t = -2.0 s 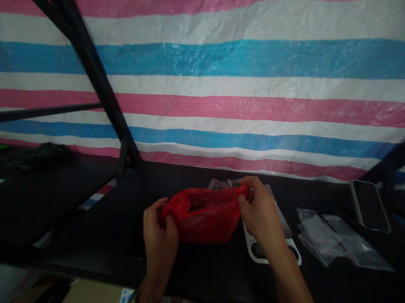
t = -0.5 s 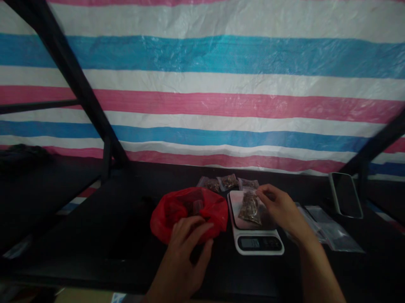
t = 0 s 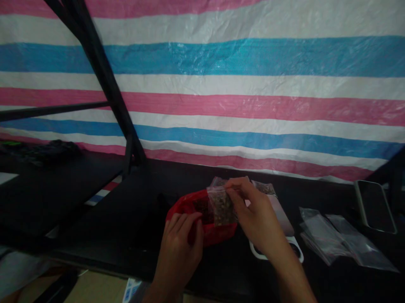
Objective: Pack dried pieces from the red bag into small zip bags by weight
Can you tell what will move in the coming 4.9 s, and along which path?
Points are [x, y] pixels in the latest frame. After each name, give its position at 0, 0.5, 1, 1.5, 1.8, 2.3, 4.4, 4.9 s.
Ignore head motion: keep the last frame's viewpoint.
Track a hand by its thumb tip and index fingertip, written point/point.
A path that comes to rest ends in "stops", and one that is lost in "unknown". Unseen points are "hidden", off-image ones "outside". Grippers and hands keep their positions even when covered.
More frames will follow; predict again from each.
small zip bag of dried pieces: [221, 205] [202, 209] [212, 211] [216, 210] [219, 209] [225, 204] [267, 215] [268, 214]
left hand: [198, 222]/[203, 218] [197, 216]/[204, 224] [183, 223]/[192, 215] [189, 220]/[192, 216] [184, 216]/[187, 214] [182, 214]/[186, 208] unknown
right hand: [229, 188]/[223, 189] [203, 210]/[202, 192] [215, 213]/[206, 202] [217, 209]/[210, 197] [219, 206]/[212, 195] [229, 200]/[225, 191] [289, 188]/[282, 189] [276, 195]/[271, 197]

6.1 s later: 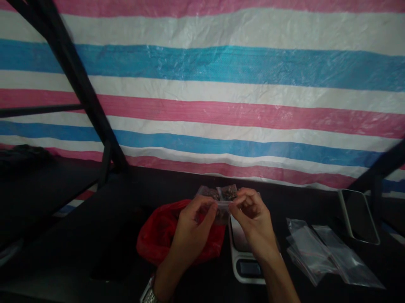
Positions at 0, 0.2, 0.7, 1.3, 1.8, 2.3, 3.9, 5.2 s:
small zip bag of dried pieces: [222, 211] [221, 212] [209, 216] [215, 218] [217, 226] [270, 194] [260, 199] [260, 199]
left hand: [215, 203]/[217, 205] [213, 205]/[216, 208] [206, 205]/[208, 207] [211, 208]/[214, 208] [210, 211]/[215, 215] [133, 215]/[120, 199] [113, 222]/[129, 205] [251, 270]/[265, 285]
right hand: [229, 201]/[236, 195] [221, 204]/[227, 192] [211, 206]/[220, 193] [213, 207]/[222, 193] [216, 210]/[224, 195] [271, 187]/[275, 188] [279, 196]/[278, 193] [307, 227]/[312, 234]

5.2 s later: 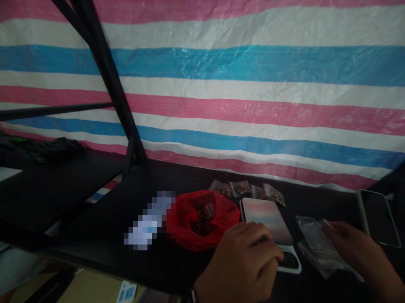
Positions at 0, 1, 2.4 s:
empty clear zip bag: [318, 236] [233, 206] [213, 220]
left hand: [269, 250]/[282, 263] [217, 200]/[221, 206] [224, 226]/[218, 207]
right hand: [321, 223]/[325, 230] [246, 202]/[247, 207] [207, 208]/[220, 221]

